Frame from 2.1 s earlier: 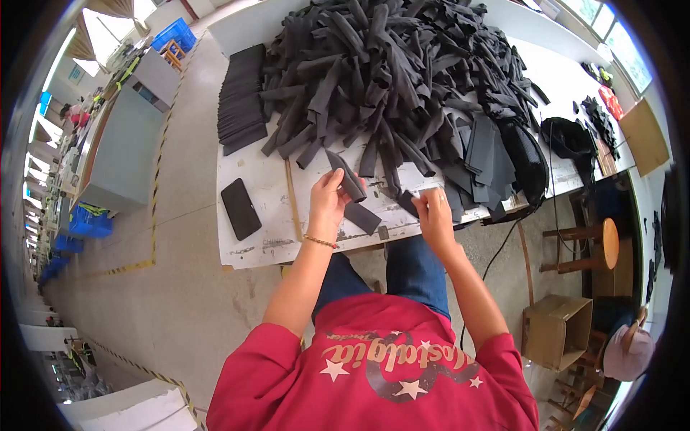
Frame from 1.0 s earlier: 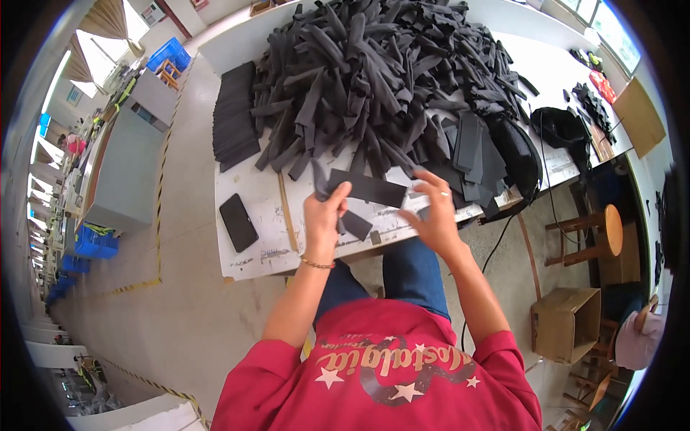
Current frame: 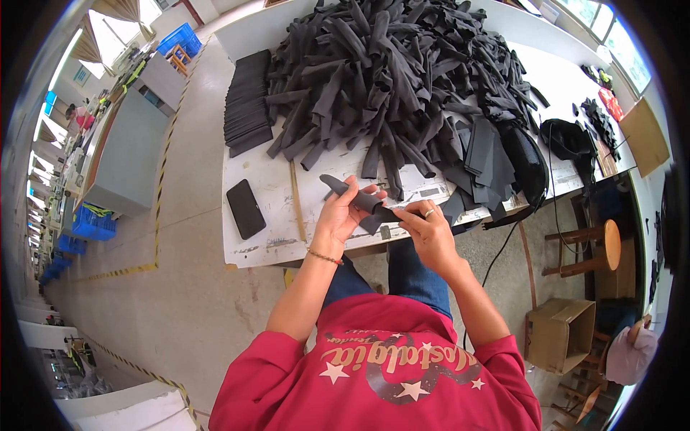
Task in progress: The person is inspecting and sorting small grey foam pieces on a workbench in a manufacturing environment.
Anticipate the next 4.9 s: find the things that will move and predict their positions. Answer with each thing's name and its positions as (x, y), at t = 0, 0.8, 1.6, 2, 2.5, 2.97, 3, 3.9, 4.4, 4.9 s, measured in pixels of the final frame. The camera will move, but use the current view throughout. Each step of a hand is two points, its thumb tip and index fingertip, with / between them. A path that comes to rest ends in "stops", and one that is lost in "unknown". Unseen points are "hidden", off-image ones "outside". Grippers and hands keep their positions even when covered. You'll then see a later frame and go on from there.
grey fabric sleeve: (351, 194) (341, 188) (322, 195) (327, 197) (340, 198) (333, 197) (335, 198) (329, 195) (339, 195) (350, 185)
left hand: (353, 182)/(356, 177) (353, 183)/(355, 171) (348, 182)/(356, 174) (351, 186)/(367, 179) (342, 177)/(359, 165) (334, 182)/(350, 169) (335, 183)/(351, 169) (334, 182)/(350, 168) (314, 179)/(329, 158) (316, 186)/(334, 187)
right hand: (404, 227)/(397, 212) (404, 216)/(399, 198) (383, 229)/(383, 209) (388, 234)/(393, 222) (403, 226)/(406, 220) (398, 217)/(401, 212) (397, 217)/(401, 212) (383, 216)/(382, 207) (389, 195)/(394, 193) (389, 211)/(384, 204)

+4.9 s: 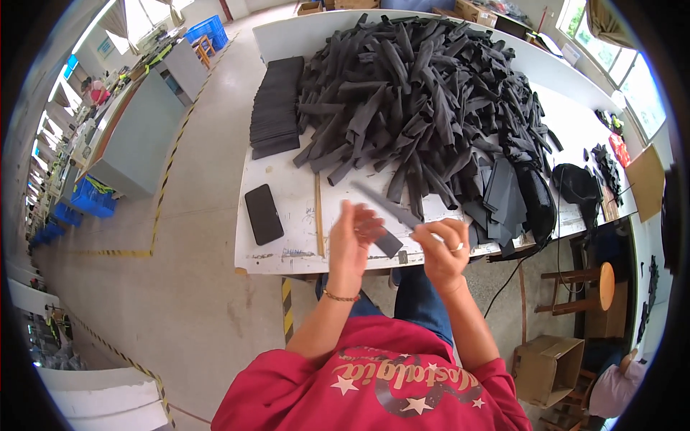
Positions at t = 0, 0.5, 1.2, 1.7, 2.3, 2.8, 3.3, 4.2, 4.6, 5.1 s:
grey fabric sleeve: (390, 207) (389, 210) (380, 230) (370, 227) (385, 230) stops
grey fabric sleeve: (397, 184) (397, 184) (397, 184) (397, 184) (392, 187) (374, 203) (395, 204) (367, 205) (396, 212) (403, 218)
flat dark foam strip: hidden (466, 239) (466, 239) (466, 239) (466, 239) (454, 236) (419, 223) (421, 235) (404, 233) (408, 248)
left hand: (349, 202)/(364, 206) (382, 214)/(390, 221) (353, 210)/(352, 206) (366, 245)/(370, 226) (388, 184)/(387, 189) (363, 202)/(374, 205) (407, 224)/(406, 214) (370, 203)/(375, 198) (408, 241)/(407, 216) (408, 256)/(408, 226)
right hand: (418, 236)/(418, 230) (417, 227)/(408, 228) (405, 241)/(403, 245) (419, 237)/(425, 241) (472, 248)/(475, 239) (441, 249)/(445, 247) (414, 232)/(422, 218) (412, 249)/(423, 232) (403, 253)/(413, 240) (409, 269)/(414, 254)

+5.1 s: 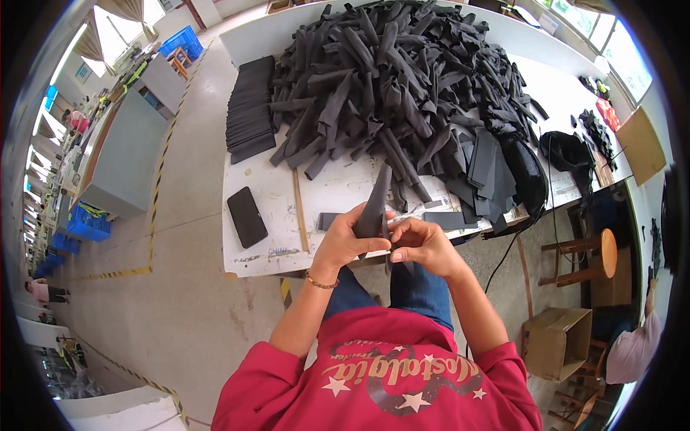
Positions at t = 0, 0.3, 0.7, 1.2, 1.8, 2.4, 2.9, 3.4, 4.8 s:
grey fabric sleeve: (374, 205) (355, 197) (349, 194) (330, 197) (341, 202) (344, 201) (342, 200) (312, 207) (329, 209)
flat dark foam strip: (386, 235) (380, 239) (383, 218) (388, 219) (398, 218) (394, 218) (393, 215) (363, 228) hidden
flat dark foam strip: (446, 220) (446, 220) (434, 193) (446, 203) stops
left hand: (389, 243)/(387, 212) (368, 229)/(375, 207) (371, 204)/(369, 189) (326, 190)/(336, 185) (342, 194)/(345, 196) (344, 192)/(350, 195) (348, 194)/(354, 195) (344, 198)/(357, 190) (331, 195)/(348, 183)
right hand: (393, 256)/(396, 241) (405, 243)/(410, 232) (425, 206)/(437, 192) (389, 234)/(390, 210) (393, 225)/(387, 211) (397, 225)/(390, 212) (398, 222)/(390, 207) (368, 241)/(372, 220) (377, 228)/(379, 225)

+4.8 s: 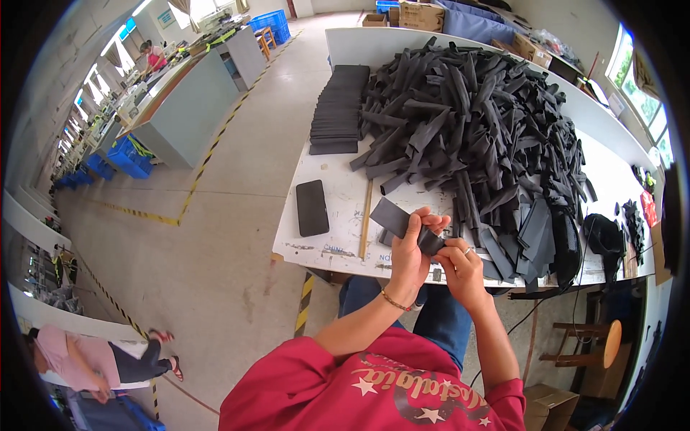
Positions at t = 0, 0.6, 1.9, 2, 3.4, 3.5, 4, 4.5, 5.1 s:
grey fabric sleeve: (406, 226) (416, 225) (446, 225) (449, 224) (434, 238) (442, 247) (453, 260) (453, 254) (428, 227)
left hand: (412, 215)/(427, 209) (407, 208)/(421, 202) (399, 196)/(416, 193) (399, 200)/(413, 197) (408, 225)/(408, 228) (415, 234)/(416, 238) (421, 237)/(423, 240) (430, 254)/(429, 264) (391, 218)/(389, 221)
right hand: (439, 257)/(443, 254) (438, 259)/(442, 255) (444, 243)/(444, 245) (446, 244)/(447, 245) (445, 250)/(444, 244) (445, 239)/(441, 234) (443, 243)/(436, 248) (442, 234)/(436, 238) (443, 243)/(443, 242)

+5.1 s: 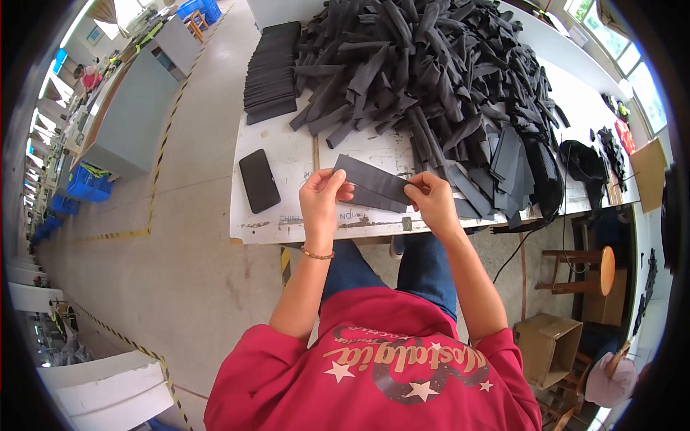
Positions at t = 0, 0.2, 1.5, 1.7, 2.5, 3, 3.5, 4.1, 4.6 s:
grey fabric sleeve: (373, 180) (374, 198) stops
flat dark foam strip: (469, 191) (469, 191) (469, 191) (469, 191) (475, 189) (463, 208) (436, 224) (457, 215) (463, 214)
grey fabric sleeve: hidden hidden hidden hidden (392, 183) (376, 181) (373, 181) (390, 188) (395, 187)
left hand: (341, 173)/(340, 176) (350, 202)/(337, 196) (371, 170)/(372, 168) (368, 149)/(369, 146) (396, 190)/(407, 183) (387, 186)/(387, 182) (378, 174)/(384, 174) (398, 182)/(403, 179) (401, 181)/(408, 178)
right hand: (406, 189)/(406, 188) (403, 199)/(407, 194) (435, 161)/(440, 160) (436, 171)/(438, 169) (450, 197)/(455, 192) (466, 186)/(468, 181) (424, 241)/(438, 228) (438, 220)/(440, 210) (447, 218)/(445, 206)

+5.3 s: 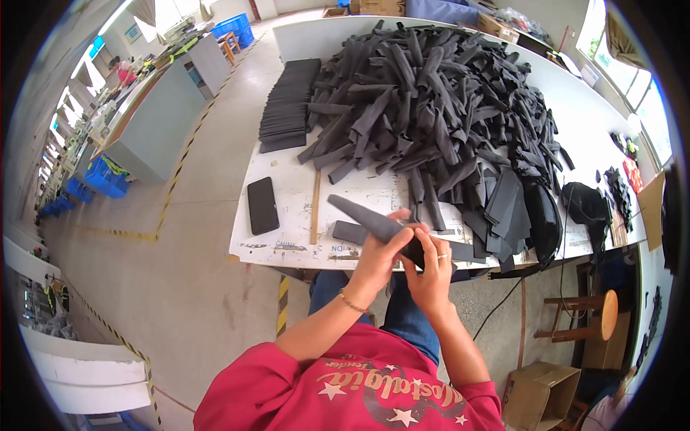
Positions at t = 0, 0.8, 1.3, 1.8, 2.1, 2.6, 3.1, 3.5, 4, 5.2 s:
flat dark foam strip: (415, 253) (398, 251) (394, 251) (398, 253) hidden hidden hidden hidden hidden hidden
grey fabric sleeve: (372, 221) (355, 223) (345, 224) (356, 228) (355, 226) (357, 226) (360, 222) (363, 235) (365, 232) (372, 237)
grey fabric sleeve: (416, 185) (416, 185) (416, 185) (416, 185) (416, 185) (416, 185) (416, 185) (416, 185) (416, 185) (378, 193)
flat dark foam strip: (463, 252) (463, 252) (463, 252) (463, 252) (463, 252) (463, 252) (463, 252) (463, 252) (463, 252) (445, 253)
left hand: (404, 228)/(406, 215) (372, 213)/(385, 213) (365, 220)/(382, 218) (356, 209)/(370, 205) (360, 216)/(378, 211) (366, 219)/(382, 214) (355, 207)/(374, 198) (335, 212)/(345, 210) (347, 212)/(341, 211) (374, 206)/(368, 199)
right hand: (404, 256)/(421, 230) (397, 257)/(399, 251) (396, 263)/(396, 255) (397, 266)/(401, 259) (394, 262)/(401, 259) (396, 258)/(400, 253) (407, 239)/(407, 246) (396, 246)/(401, 247) (389, 231)/(394, 235) (437, 262)/(440, 260)

